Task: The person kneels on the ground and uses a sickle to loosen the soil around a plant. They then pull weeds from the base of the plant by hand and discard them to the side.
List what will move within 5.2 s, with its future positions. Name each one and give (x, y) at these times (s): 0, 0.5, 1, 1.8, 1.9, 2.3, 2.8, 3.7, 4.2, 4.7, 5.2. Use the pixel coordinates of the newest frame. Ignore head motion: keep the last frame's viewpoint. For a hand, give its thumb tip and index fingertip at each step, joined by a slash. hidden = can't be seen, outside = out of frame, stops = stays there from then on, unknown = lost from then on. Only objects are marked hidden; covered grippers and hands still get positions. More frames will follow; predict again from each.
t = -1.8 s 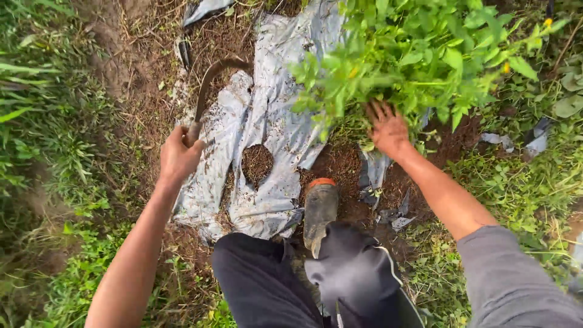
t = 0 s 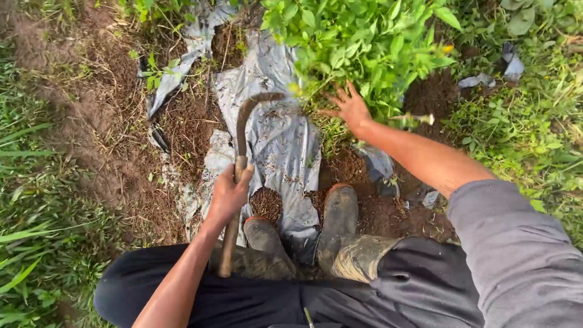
curved sickle with wooden handle: (241, 162) (274, 166) (272, 177) (304, 183) (301, 192) (303, 191) (290, 178) (305, 180) (306, 183) (294, 176) (313, 180)
left hand: (249, 172)/(249, 177) (284, 172)/(280, 179) (281, 183)/(279, 188) (312, 192)/(303, 195) (310, 198)/(300, 201) (314, 199)/(302, 203) (300, 185)/(297, 196) (316, 189)/(307, 192) (314, 191)/(304, 195) (308, 186)/(300, 194) (320, 190)/(311, 194)
right hand: (355, 125)/(319, 112) (340, 178)/(318, 155) (332, 149)/(331, 143) (345, 150)/(343, 147) (344, 153)/(342, 150) (347, 158)/(344, 157) (335, 216)/(344, 201) (341, 147)/(336, 136) (344, 150)/(342, 152) (353, 177)/(335, 170) (347, 152)/(345, 144)

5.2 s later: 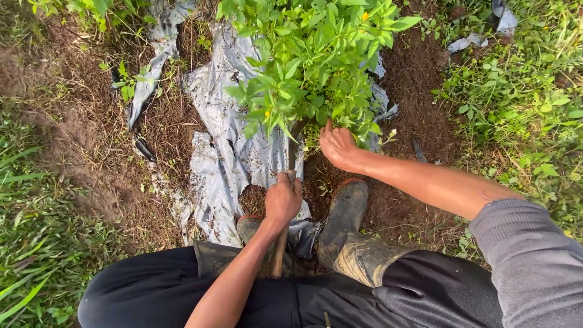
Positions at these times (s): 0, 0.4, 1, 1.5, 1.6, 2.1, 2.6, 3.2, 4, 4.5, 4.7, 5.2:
curved sickle with wooden handle: (291, 173) (273, 193) (288, 194) (291, 193) (287, 199) (282, 180) (294, 173) (286, 187) (227, 167) (277, 175) (268, 198) (246, 165)
bunch of leafy weeds: hidden (362, 138) (359, 144) (357, 144) (356, 146) (358, 135) (355, 138) (361, 152) (277, 92) (340, 119) (348, 125) (354, 130)
left hand: (300, 183)/(292, 188) (283, 199)/(273, 203) (294, 203)/(282, 203) (298, 203)/(287, 204) (293, 211)/(282, 212) (289, 189)/(280, 190) (298, 181)/(293, 180) (294, 200)/(284, 201) (239, 169)/(244, 175) (285, 182)/(277, 187) (276, 203)/(265, 209) (259, 171)/(255, 181)
right hand: (331, 139)/(328, 131) (332, 146)/(331, 142) (334, 157)/(331, 151) (341, 165)/(346, 167) (341, 167)/(347, 172) (346, 136)/(337, 130) (341, 144)/(336, 131) (353, 169)/(345, 171) (291, 110)/(282, 102) (311, 134)/(309, 123) (319, 142)/(321, 139) (332, 152)/(321, 138)

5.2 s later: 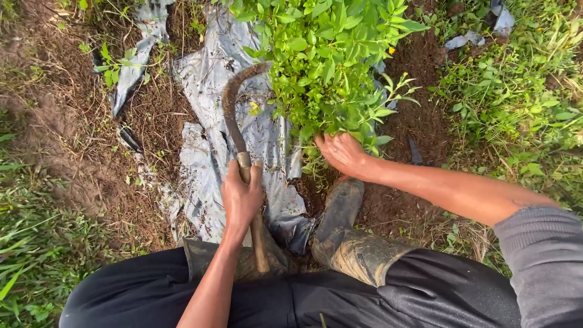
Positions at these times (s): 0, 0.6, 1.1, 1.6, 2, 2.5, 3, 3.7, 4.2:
curved sickle with wooden handle: (244, 159) (291, 167) (281, 183) (276, 161) (277, 162) (288, 182) (268, 155) (297, 154) (262, 169)
bunch of leafy weeds: (353, 126) (358, 121) (375, 137) (337, 130) (360, 113) (352, 122) (357, 100) (369, 109) (362, 152)
left hand: (258, 166)/(253, 176) (299, 178)/(291, 182) (291, 198)/(280, 202) (286, 174)/(280, 180) (291, 173)/(281, 179) (294, 191)/(284, 195) (281, 167)/(272, 175) (303, 166)/(295, 168) (274, 183)/(268, 191)
right hand: (331, 147)/(319, 133) (336, 138)/(342, 135) (360, 148)/(362, 143) (324, 148)/(319, 145) (337, 122)/(329, 103) (331, 135)/(332, 127) (333, 104)/(332, 93) (333, 113)/(336, 107) (336, 162)/(330, 153)

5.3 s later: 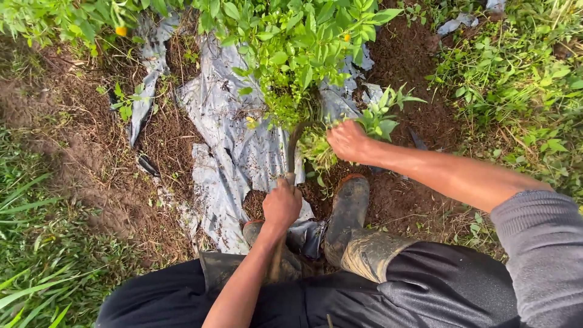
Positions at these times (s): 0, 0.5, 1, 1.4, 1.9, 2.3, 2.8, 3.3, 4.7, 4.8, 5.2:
curved sickle with wooden handle: (291, 177) (275, 180) (284, 178) (235, 183) (251, 189) (269, 169) (264, 171) (274, 173) (271, 189) (272, 190) (285, 178)
bunch of leafy weeds: (360, 126) (393, 118) (547, 39) hidden hidden hidden hidden hidden hidden hidden hidden
left hand: (297, 190)/(284, 185) (288, 192)/(281, 201) (294, 186)/(292, 196) (246, 188)/(247, 190) (263, 189)/(262, 201) (277, 170)/(280, 181) (273, 170)/(276, 179) (278, 172)/(285, 179) (281, 186)/(279, 198) (280, 188)/(278, 199) (292, 180)/(286, 188)
right hand: (337, 136)/(339, 136) (401, 112)/(408, 115) (558, 54)/(578, 42) (319, 146)/(329, 149) (288, 119)/(287, 112) (292, 105)/(294, 106) (280, 117)/(279, 109) (293, 105)/(296, 115) (316, 128)/(315, 124) (319, 130)/(317, 126) (321, 130)/(320, 129)

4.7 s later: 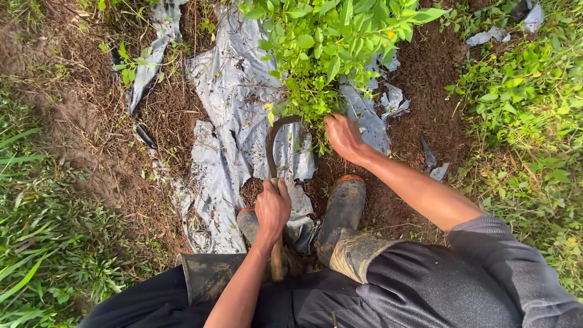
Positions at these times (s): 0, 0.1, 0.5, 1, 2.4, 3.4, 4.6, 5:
curved sickle with wooden handle: (274, 181) (275, 183) (288, 172) (288, 180) (287, 175) (288, 173) (270, 184) (271, 185)
small clump of fine weeds: (320, 137) (320, 137) (320, 137) (320, 137) (323, 145) (324, 142) (320, 151) (325, 158)
left hand: (285, 180)/(280, 192) (283, 182)/(279, 193) (296, 175)/(288, 182) (296, 179)/(289, 186) (296, 174)/(289, 182) (297, 175)/(290, 183) (275, 192)/(269, 194) (280, 190)/(271, 196)
right hand: (328, 125)/(327, 121) (330, 127)/(329, 123) (332, 128)/(331, 127) (335, 143)/(332, 141) (336, 161)/(335, 138) (330, 154)/(338, 146) (316, 151)/(311, 128) (332, 161)/(329, 153)

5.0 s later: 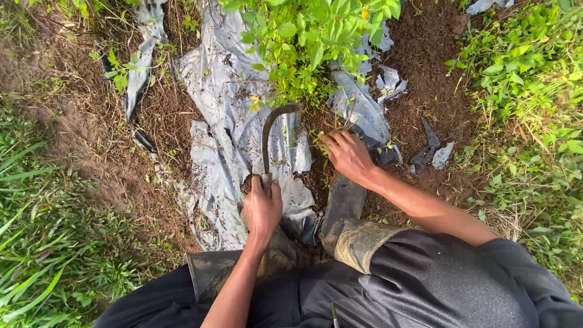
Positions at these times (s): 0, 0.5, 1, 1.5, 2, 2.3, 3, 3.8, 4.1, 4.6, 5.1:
curved sickle with wooden handle: (267, 179) (265, 174) (273, 173) (280, 167) (282, 174) (282, 178) (276, 171) (279, 174) (287, 153) (290, 159) (290, 161)
left hand: (276, 183)/(268, 190) (275, 174)/(273, 188) (282, 175)/(279, 185) (287, 169)/(281, 177) (289, 176)/(284, 185) (293, 176)/(287, 188) (289, 173)/(286, 183) (287, 175)/(285, 183) (295, 155)/(292, 163) (298, 158)/(294, 167) (298, 166)/(292, 175)
right hand: (329, 149)/(325, 140) (307, 137)/(319, 122) (315, 115)/(316, 115) (314, 111)/(316, 119) (318, 116)/(315, 118) (323, 124)/(322, 126) (323, 149)/(314, 121) (321, 92)/(321, 94) (318, 96)/(319, 94) (319, 105)/(317, 105) (321, 114)/(318, 116)

